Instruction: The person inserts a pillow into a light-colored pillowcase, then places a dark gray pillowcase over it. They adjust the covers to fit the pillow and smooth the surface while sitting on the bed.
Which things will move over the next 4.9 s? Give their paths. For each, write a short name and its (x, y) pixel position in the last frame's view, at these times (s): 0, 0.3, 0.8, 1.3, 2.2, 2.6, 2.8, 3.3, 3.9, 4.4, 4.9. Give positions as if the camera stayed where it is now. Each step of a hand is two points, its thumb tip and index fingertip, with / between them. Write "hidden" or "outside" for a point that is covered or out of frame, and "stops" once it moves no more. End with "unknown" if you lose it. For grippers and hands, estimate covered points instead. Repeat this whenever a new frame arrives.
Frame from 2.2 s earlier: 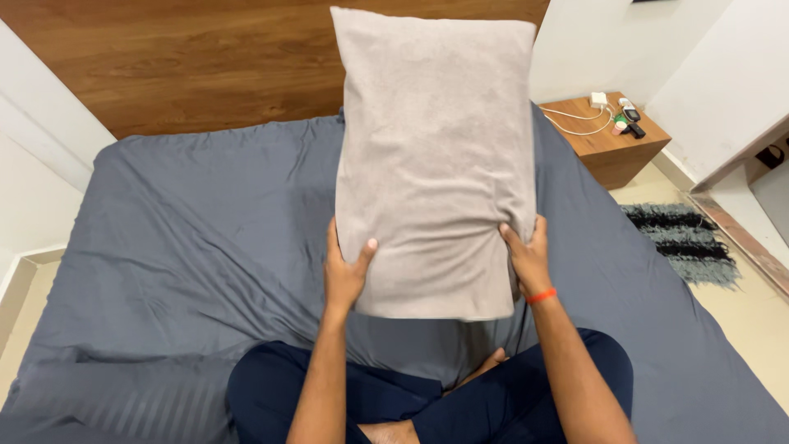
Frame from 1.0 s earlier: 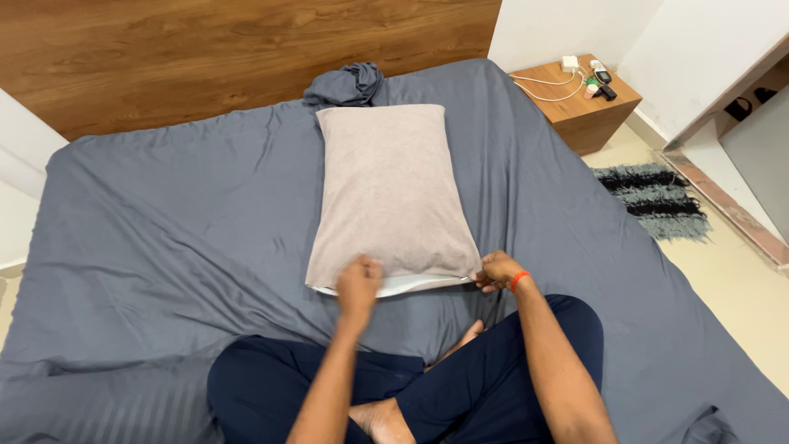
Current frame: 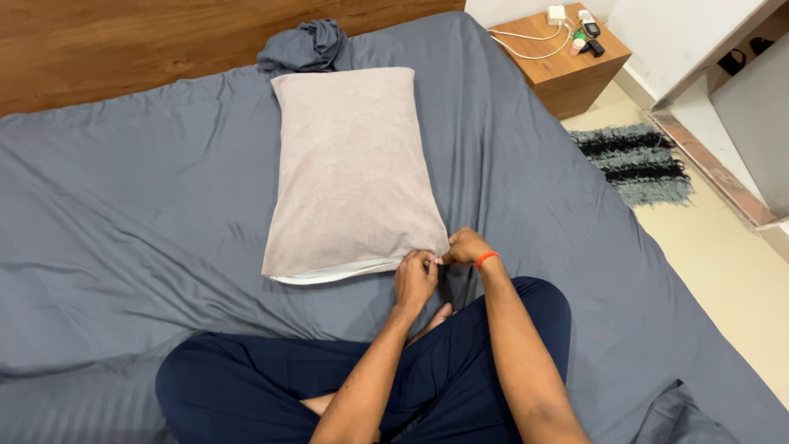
pillow in light beige zippered cover: (353, 173) (355, 170) (353, 167) (353, 168) (353, 168) (352, 166) (352, 166) (351, 168) (349, 170) (357, 179) (341, 105)
left hand: (433, 261)/(432, 260) (433, 262)/(429, 263) (401, 267)/(398, 268) (366, 268)/(363, 269) (320, 276)/(317, 278) (293, 282)/(291, 284) (283, 283)/(282, 286) (275, 283)/(274, 286) (269, 285)/(269, 289) (357, 244)/(353, 251) (358, 130)/(347, 129)
right hand: (440, 260)/(457, 254) (445, 259)/(454, 261) (446, 258)/(455, 257) (449, 255)/(455, 254) (451, 256)/(454, 256) (451, 256)/(456, 255) (452, 255)/(456, 255) (452, 255)/(457, 255) (449, 260)/(458, 260) (429, 289)/(437, 284) (465, 187)/(442, 215)

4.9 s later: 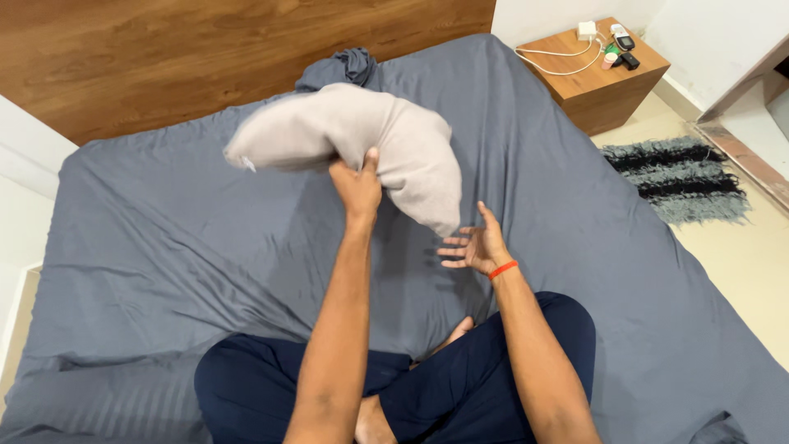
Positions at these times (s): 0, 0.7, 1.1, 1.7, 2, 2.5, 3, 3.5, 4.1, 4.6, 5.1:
pillow in light beige zippered cover: (360, 130) (378, 150) (360, 201) (357, 196) (355, 194) (370, 201) (318, 89) (367, 214) stops
left hand: (375, 151)/(366, 151) (264, 182)/(256, 189) (265, 221)/(248, 207) (337, 190)/(306, 169) (339, 186)/(307, 166) (275, 206)/(266, 222) (209, 147)/(204, 146) (257, 263)/(264, 241) (335, 188)/(306, 157) (338, 204)/(304, 180) (290, 232)/(261, 224)
right hand: (480, 202)/(461, 229) (511, 203)/(502, 207) (484, 210)/(492, 202) (371, 174)/(386, 136) (369, 174)/(386, 140) (455, 145)/(465, 154) (470, 70)/(467, 56) (496, 191)/(486, 181) (368, 175)/(380, 130) (368, 193)/(383, 155) (380, 255)/(384, 269)

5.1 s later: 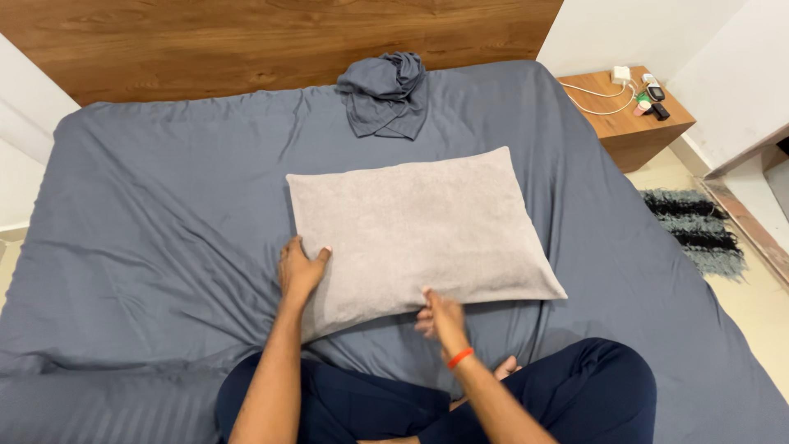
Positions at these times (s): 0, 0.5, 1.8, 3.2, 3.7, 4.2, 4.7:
pillow in light beige zippered cover: (415, 237) (412, 234) (422, 330) (375, 203) (376, 398) stops
dark gray pillowcase with logo: (385, 92) (385, 92) (385, 92) (373, 72) (407, 120) (398, 316) (410, 342)
left hand: (328, 250)/(295, 236) (330, 250)/(320, 235) (347, 294)/(326, 299) (386, 230)/(364, 200) (338, 196)/(355, 191) (341, 221)/(341, 213) (337, 252)/(347, 245)
right hand: (426, 289)/(424, 303) (434, 247)/(447, 242) (502, 295)/(511, 309) (368, 95)/(365, 97) (579, 204)/(518, 209) (556, 328)/(565, 321) (424, 239)/(418, 239)

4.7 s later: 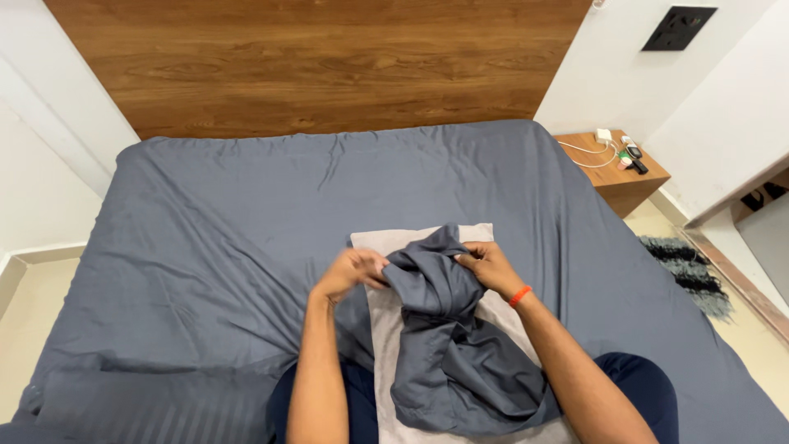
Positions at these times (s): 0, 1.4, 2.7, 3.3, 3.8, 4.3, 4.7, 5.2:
dark gray pillowcase with logo: (454, 333) (387, 362) (392, 240) (394, 236) (395, 224) (441, 298) (444, 322) (425, 66)
left hand: (382, 266)/(387, 262) (302, 235)/(308, 240) (309, 263)/(301, 245) (302, 255)/(272, 254) (286, 244)/(278, 233) (340, 305)/(355, 289) (369, 172)/(369, 168) (328, 54)/(313, 54)
right hand: (456, 256)/(450, 257) (480, 347)/(478, 345) (429, 295)/(408, 284) (441, 288)/(466, 288) (487, 280)/(495, 275) (518, 326)/(506, 327) (498, 159)/(493, 161) (534, 57)/(531, 56)

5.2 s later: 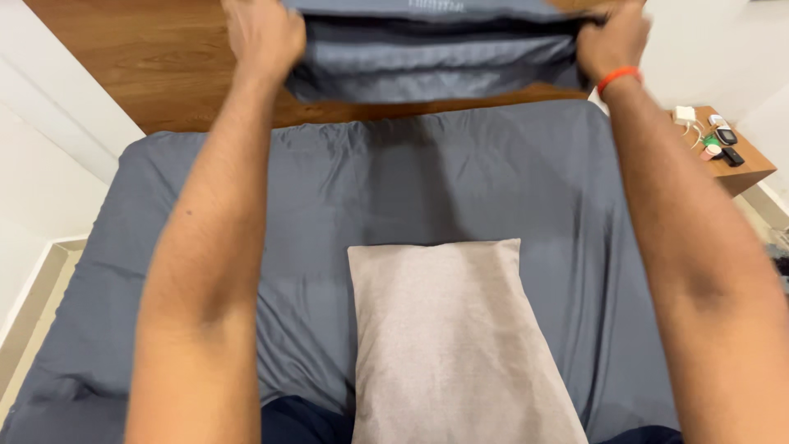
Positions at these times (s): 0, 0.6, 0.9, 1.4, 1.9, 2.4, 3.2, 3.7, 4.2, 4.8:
pillow in light beige zippered cover: (454, 364) (454, 364) (448, 299) (471, 395) (455, 400) (455, 379) (444, 386) (444, 386) (451, 400) (448, 373)
dark gray pillowcase with logo: (434, 43) (410, 163) (413, 171) (418, 190) (419, 187) (419, 191) (410, 189) (417, 199) (421, 217) (425, 214)
left hand: (296, 34)/(279, 34) (335, 234)/(322, 222) (347, 237)/(336, 232) (347, 245)/(335, 244) (358, 290)/(351, 283) (358, 270)/(362, 260) (363, 267)/(352, 264) (350, 273)/(343, 264) (353, 314)/(347, 301) (373, 317)/(363, 305)
right hand: (590, 27)/(587, 25) (503, 225)/(505, 212) (493, 254)/(496, 243) (489, 283)/(489, 275) (538, 282)/(544, 275) (517, 285)/(514, 277) (524, 272)/(525, 262) (537, 280)/(534, 263) (527, 307)/(530, 298) (513, 316)/(513, 311)

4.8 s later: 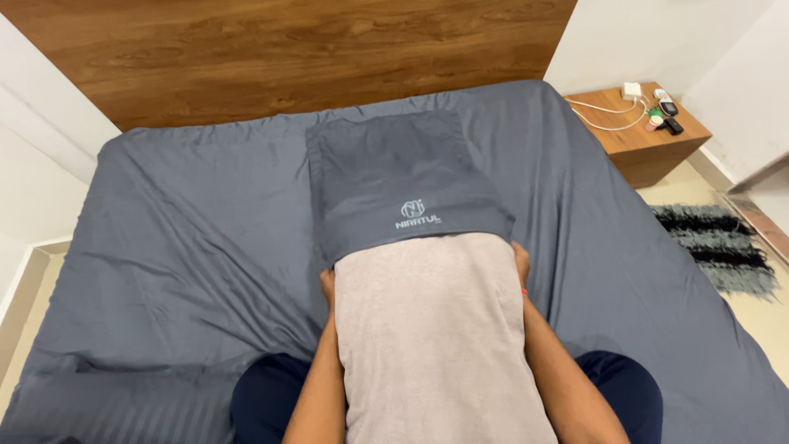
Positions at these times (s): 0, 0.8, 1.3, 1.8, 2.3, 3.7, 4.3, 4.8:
pillow in light beige zippered cover: (434, 327) (436, 350) (436, 350) (436, 350) (436, 350) (436, 350) (438, 358) (447, 358)
dark gray pillowcase with logo: (401, 183) (409, 226) (402, 225) (412, 231) (406, 198) (399, 219) (400, 220) (407, 221)
left hand: (362, 275)/(353, 266) (357, 309)/(356, 300) (357, 302)/(352, 300) (324, 156)/(317, 167) (350, 135)/(323, 105) (363, 298)/(362, 300) (334, 313)/(329, 302) (369, 304)/(363, 293)
right hand: (482, 265)/(483, 262) (503, 292)/(495, 292) (491, 282)/(490, 287) (454, 147)/(465, 156) (442, 127)/(460, 96) (489, 287)/(493, 288) (499, 291)/(505, 280) (501, 283)/(499, 257)

